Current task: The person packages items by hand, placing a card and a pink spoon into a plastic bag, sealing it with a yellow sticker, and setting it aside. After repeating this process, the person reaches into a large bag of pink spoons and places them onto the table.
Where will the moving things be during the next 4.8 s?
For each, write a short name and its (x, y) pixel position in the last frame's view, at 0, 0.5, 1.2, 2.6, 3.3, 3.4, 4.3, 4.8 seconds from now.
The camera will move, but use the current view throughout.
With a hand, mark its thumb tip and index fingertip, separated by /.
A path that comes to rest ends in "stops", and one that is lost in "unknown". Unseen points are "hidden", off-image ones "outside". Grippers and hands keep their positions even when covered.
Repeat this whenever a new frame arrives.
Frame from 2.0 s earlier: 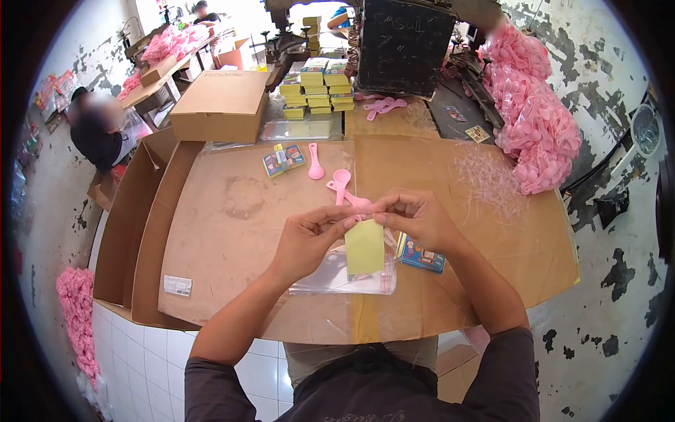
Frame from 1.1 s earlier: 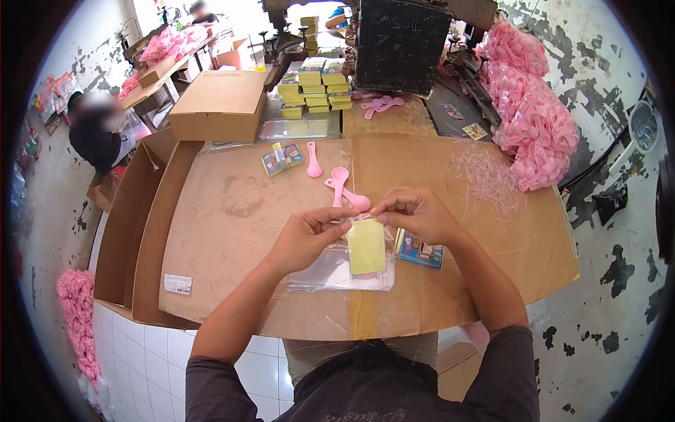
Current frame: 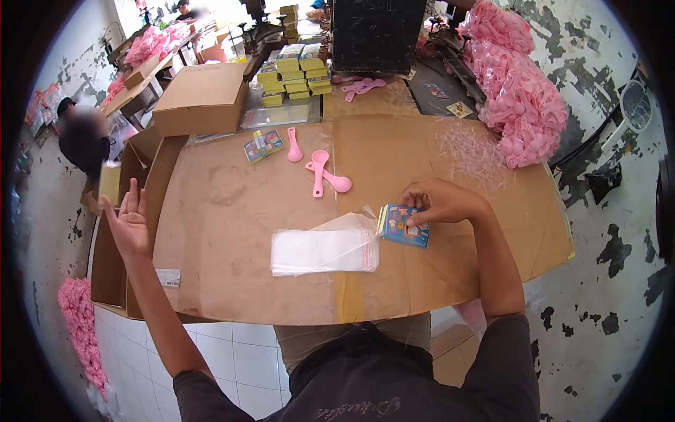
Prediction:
blue picture card with yellow back: (406, 226) (406, 224) (406, 224) (361, 192) (333, 225) (324, 241) stops
pink plastic spoon: (319, 172) (319, 172) (319, 172) (319, 172) (319, 172) (319, 172) (348, 180) (344, 185)
clear plastic bag: (343, 225) (349, 227) (351, 225) (318, 223) (331, 236) (329, 242) (332, 244) (330, 248)
left hand: (108, 195)/(126, 182) (336, 230)/(333, 205) (338, 236)/(332, 214) (317, 206)/(328, 209) (328, 217)/(334, 215) (325, 215)/(331, 212) (326, 215)/(334, 210) (327, 216)/(337, 212)
right hand: (410, 227)/(405, 207) (442, 267)/(448, 247) (491, 140)/(487, 125) (370, 190)/(363, 174) (348, 206)/(341, 188) (346, 202)/(335, 189) (349, 171)/(349, 141) (350, 178)/(356, 146)

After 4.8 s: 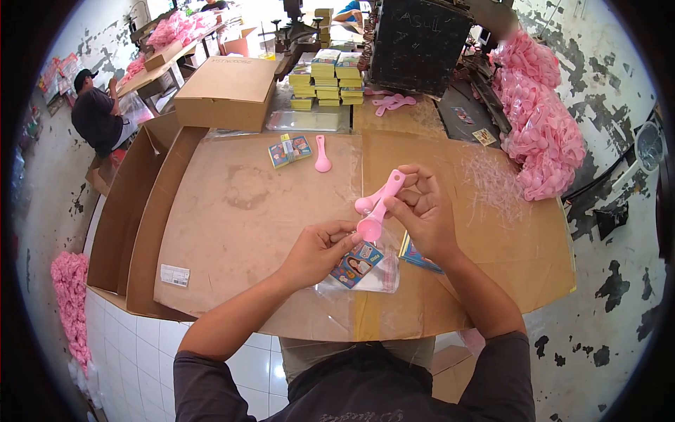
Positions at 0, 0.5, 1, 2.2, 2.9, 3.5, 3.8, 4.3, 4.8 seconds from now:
blue picture card with yellow back: (356, 264) (354, 272) hidden (371, 251) (375, 247) (379, 247) (382, 250) (381, 247) (366, 245)
pink plastic spoon: (381, 207) (342, 273) hidden hidden hidden hidden hidden hidden hidden
clear plastic bag: (353, 266) (350, 272) (370, 244) (371, 251) (376, 247) (380, 247) (383, 250) (382, 248) (366, 248)
left hand: (359, 235)/(367, 231) (357, 236)/(368, 229) (371, 242)/(373, 204) (367, 220)/(372, 205) (363, 219)/(369, 207) (364, 225)/(371, 215) (361, 229)/(371, 221) (361, 228)/(371, 218) (349, 243)/(356, 226)
right hand: (389, 201)/(398, 168) (374, 236)/(367, 226) (394, 216)/(394, 207) (504, 185)/(497, 183) (385, 234)/(376, 211) (400, 222)/(392, 217) (407, 227)/(397, 222) (404, 228)/(394, 214) (403, 243)/(390, 226)

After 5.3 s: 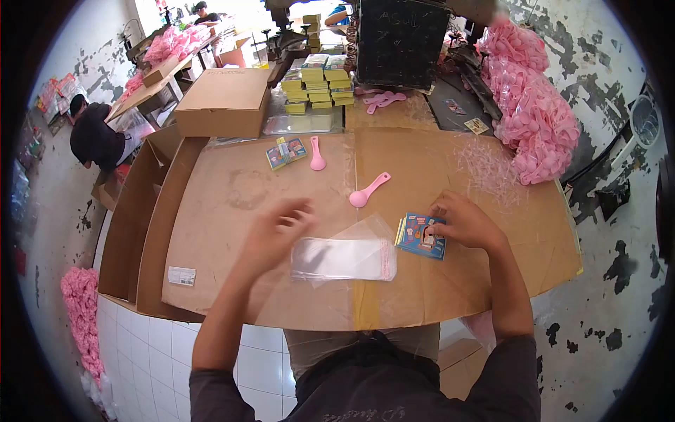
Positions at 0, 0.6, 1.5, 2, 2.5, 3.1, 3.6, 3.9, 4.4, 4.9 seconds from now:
blue picture card with yellow back: (424, 234) (400, 206) (366, 229) (348, 231) (348, 250) (352, 256) (355, 262) (348, 264) (354, 274) (362, 278)
pink plastic spoon: (369, 190) (369, 190) (369, 190) (370, 192) (381, 215) (365, 244) hidden hidden hidden hidden
clear plastic bag: (359, 234) (344, 231) (357, 241) (350, 228) (350, 249) (362, 237) (355, 251) (348, 260) (356, 263) (364, 269)
left hand: (308, 219)/(309, 205) (353, 215)/(348, 202) (359, 225)/(357, 201) (347, 209)/(352, 201) (358, 224)/(362, 219) (353, 221)/(363, 198) (355, 229)/(360, 204) (355, 234)/(354, 204) (360, 240)/(364, 210) (362, 243)/(367, 214)
right hand: (434, 230)/(437, 217) (407, 204)/(403, 193) (384, 214)/(383, 201) (393, 187)/(386, 187) (396, 202)/(382, 188) (381, 216)/(378, 208) (372, 198)/(370, 185) (358, 216)/(359, 201) (381, 219)/(383, 205) (405, 183)/(411, 178)

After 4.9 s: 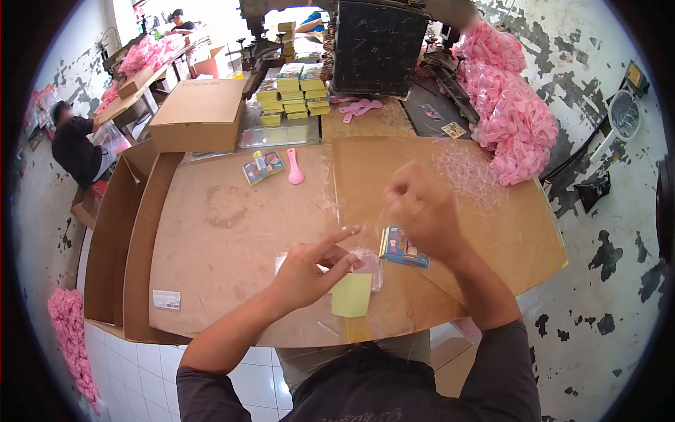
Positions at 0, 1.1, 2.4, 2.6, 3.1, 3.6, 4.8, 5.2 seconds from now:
blue picture card with yellow back: (351, 294) (351, 261) (357, 260) (355, 256) (329, 268) hidden hidden hidden
pink plastic spoon: hidden (344, 236) hidden hidden (317, 234) hidden hidden hidden
clear plastic bag: (352, 285) (351, 259) (357, 259) (356, 253) (330, 262) hidden hidden hidden
blue picture card with yellow back: (405, 248) (405, 248) (405, 248) (405, 248) (406, 246) (407, 245) (386, 224) (377, 238)
left hand: (348, 259)/(351, 229) (339, 233)/(344, 223) (340, 238)/(347, 228) (337, 234)/(344, 225) (308, 259)/(312, 246) (276, 249)/(273, 229) (339, 237)/(342, 242) (345, 245)/(349, 246)
right hand: (389, 197)/(395, 192) (366, 234)/(357, 225) (374, 233)/(365, 227) (373, 232)/(362, 217) (380, 251)/(374, 237) (416, 242)/(414, 227) (392, 225)/(389, 208) (385, 235)/(376, 219)

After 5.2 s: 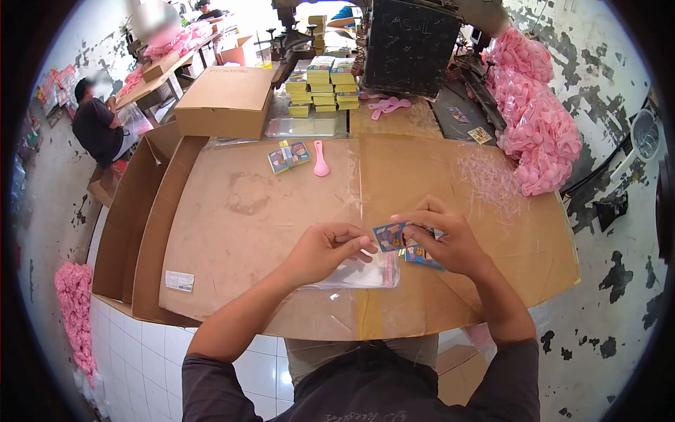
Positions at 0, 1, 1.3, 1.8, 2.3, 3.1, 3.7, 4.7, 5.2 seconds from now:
blue picture card with yellow back: (401, 236) (338, 222) (344, 229) (363, 256) (365, 255) (370, 255) (366, 266) (366, 250) (372, 248)
pink plastic spoon: (320, 159) (342, 174) (384, 195) (379, 245) (367, 267) (369, 276) hidden hidden hidden
clear plastic bag: (353, 264) (340, 223) (344, 230) (363, 257) (364, 262) (369, 249) (366, 264) (366, 251) (372, 250)
left hand: (367, 241)/(371, 243) (336, 205)/(341, 205) (344, 212)/(348, 210) (369, 240)/(375, 232) (363, 242)/(373, 225) (363, 227)/(371, 218) (364, 241)/(363, 206) (355, 218)/(361, 211) (357, 225)/(365, 217)
right hand: (409, 234)/(401, 217) (356, 171)/(346, 166) (397, 195)/(393, 193) (392, 230)/(371, 206) (381, 250)/(374, 241) (381, 214)/(376, 202) (370, 215)/(375, 203) (387, 238)/(379, 217) (386, 221)/(378, 215)

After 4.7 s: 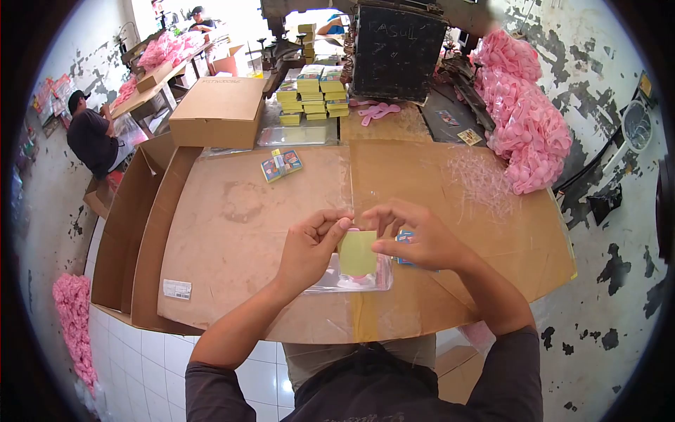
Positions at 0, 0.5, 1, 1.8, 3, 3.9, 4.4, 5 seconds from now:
bunch of pink plastic spoons: (378, 111) (378, 111) (378, 111) (378, 111) (363, 115) (358, 190) (370, 195) (370, 195)
blue picture card with yellow back: (418, 255) (418, 255) (418, 255) (418, 255) (418, 255) (418, 255) (418, 243) (382, 278)
left hand: (345, 222)/(351, 215) (348, 229)/(356, 221) (346, 231)/(355, 220) (344, 235)/(351, 222) (223, 280)/(212, 256) (322, 266)/(324, 237) (356, 260)/(357, 250) (355, 250)/(353, 244)
right hand: (377, 240)/(369, 220) (376, 224)/(369, 219) (381, 227)/(372, 223) (378, 245)/(368, 221) (363, 110)/(358, 96) (383, 205)/(373, 188) (428, 240)/(426, 228) (389, 277)/(382, 270)

